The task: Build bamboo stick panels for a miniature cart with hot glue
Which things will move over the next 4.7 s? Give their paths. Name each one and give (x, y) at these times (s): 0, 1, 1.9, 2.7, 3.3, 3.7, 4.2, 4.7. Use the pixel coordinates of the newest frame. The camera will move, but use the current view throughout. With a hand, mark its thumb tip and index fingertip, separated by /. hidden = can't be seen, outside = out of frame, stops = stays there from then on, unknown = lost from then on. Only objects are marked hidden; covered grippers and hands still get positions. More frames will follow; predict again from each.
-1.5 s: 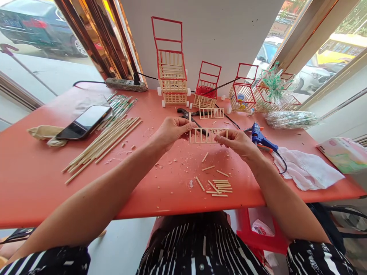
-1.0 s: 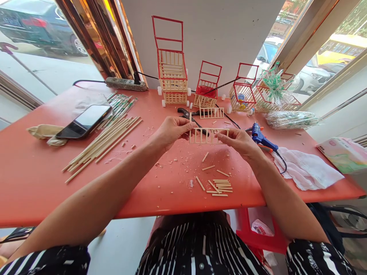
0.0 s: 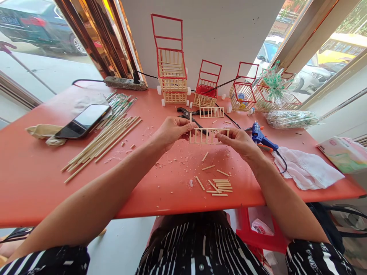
ladder-like bamboo panel: (208, 135) (205, 142) (203, 138) (202, 138) (208, 140) stops
left hand: (204, 124)/(198, 129) (197, 131)/(192, 129) (195, 128)/(188, 127) (190, 129)/(187, 127) (185, 115)/(190, 114) (207, 125)/(213, 125) (212, 134)/(217, 128) (211, 131)/(214, 124)
right hand: (212, 134)/(217, 140) (217, 136)/(216, 135) (217, 130)/(220, 128) (218, 132)/(219, 129) (223, 126)/(223, 124) (209, 134)/(208, 135) (216, 134)/(217, 140) (216, 129)/(219, 146)

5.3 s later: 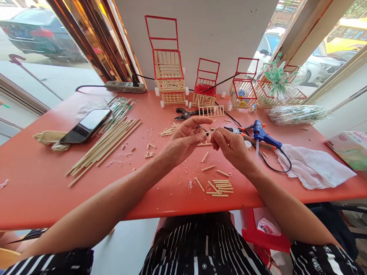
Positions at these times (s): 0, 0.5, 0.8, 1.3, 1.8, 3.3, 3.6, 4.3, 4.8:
left hand: (210, 134)/(210, 123) (210, 136)/(208, 121) (209, 134)/(210, 120) (211, 134)/(210, 123) (213, 136)/(213, 127) (204, 143)/(226, 127) (205, 145)/(228, 127) (207, 149)/(237, 143) (208, 150)/(241, 144)
right hand: (213, 130)/(214, 146) (212, 131)/(213, 136) (210, 135)/(210, 134) (208, 138)/(208, 135) (215, 132)/(213, 137) (212, 131)/(218, 135) (213, 130)/(216, 134) (213, 132)/(223, 138) (218, 132)/(222, 138)

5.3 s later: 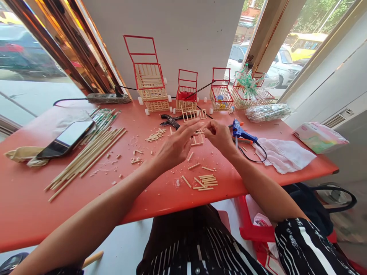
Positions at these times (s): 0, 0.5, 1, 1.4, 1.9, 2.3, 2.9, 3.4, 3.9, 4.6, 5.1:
short bamboo stick: (186, 181) (186, 181) (186, 181) (186, 181) (186, 181) (188, 182) (190, 161) (192, 145) (196, 145) (195, 138) (196, 133)
left hand: (189, 141)/(206, 125) (186, 137)/(193, 119) (186, 139)/(200, 124) (192, 135)/(199, 127) (196, 152)/(188, 156) (189, 178)/(186, 181) (195, 159)/(196, 159) (199, 141)/(192, 142) (202, 141)/(194, 148) (202, 142)/(195, 143) (200, 138)/(193, 139)
right hand: (204, 130)/(206, 133) (193, 132)/(193, 133) (193, 134)/(198, 138) (195, 134)/(201, 139) (198, 126)/(197, 126) (204, 120)/(205, 123) (219, 109)/(221, 113) (210, 120)/(213, 124) (195, 139)/(197, 139) (211, 120)/(211, 121) (245, 131)/(245, 131)

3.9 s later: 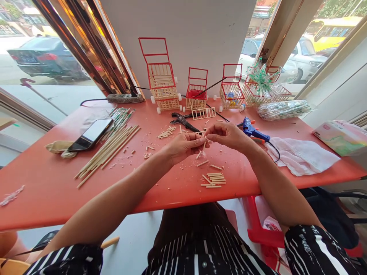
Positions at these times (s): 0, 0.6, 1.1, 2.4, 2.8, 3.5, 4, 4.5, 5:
short bamboo stick: (205, 143) (204, 136) (205, 131) (197, 124) stops
blue hot glue gun: (251, 130) (251, 130) (250, 129) (226, 124) stops
left hand: (211, 139)/(203, 145) (211, 140)/(204, 141) (209, 136)/(202, 137) (197, 125)/(195, 129) stops
right hand: (204, 137)/(205, 137) (220, 118)/(220, 119) (256, 130)/(256, 130) (224, 133)/(223, 137) (224, 135)/(224, 140) stops

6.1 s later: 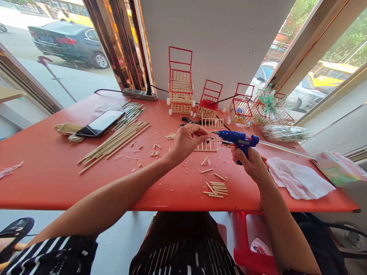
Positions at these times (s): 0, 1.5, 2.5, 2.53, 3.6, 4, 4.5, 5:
short bamboo stick: (210, 134) (205, 133) (205, 132) (205, 132) (205, 131) (203, 128) (202, 124) (209, 137)
blue hot glue gun: (239, 141) (235, 143) (235, 143) (235, 143) (236, 142) (233, 144) (255, 137) (257, 145)
left hand: (209, 135)/(208, 137) (206, 126)/(201, 130) (207, 127)/(202, 130) (207, 127)/(202, 130) (207, 127)/(202, 130) (206, 124)/(201, 128) (208, 123)/(200, 126) (213, 133)/(205, 135)
right hand: (234, 148)/(235, 155) (230, 151)/(233, 157) (229, 150)/(235, 160) (230, 150)/(235, 160) (230, 149)/(235, 158) (228, 152)/(229, 154) (253, 146)/(252, 138) (256, 152)/(257, 145)

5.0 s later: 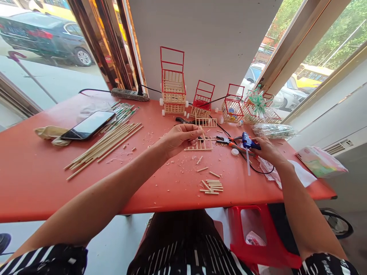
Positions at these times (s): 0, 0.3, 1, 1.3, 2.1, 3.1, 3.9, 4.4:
short bamboo stick: (204, 136) (207, 138) (208, 142) (210, 143) (222, 134) stops
left hand: (207, 132)/(199, 135) (210, 138)/(203, 139) (215, 145)/(205, 143) (217, 149)/(207, 143) (205, 148)/(208, 143) (199, 150)/(196, 151) unknown
right hand: (248, 149)/(248, 142) (251, 142)/(252, 137) (205, 144)/(208, 146) (206, 150)/(210, 150) (221, 133)/(223, 137) (219, 134)/(221, 139) stops

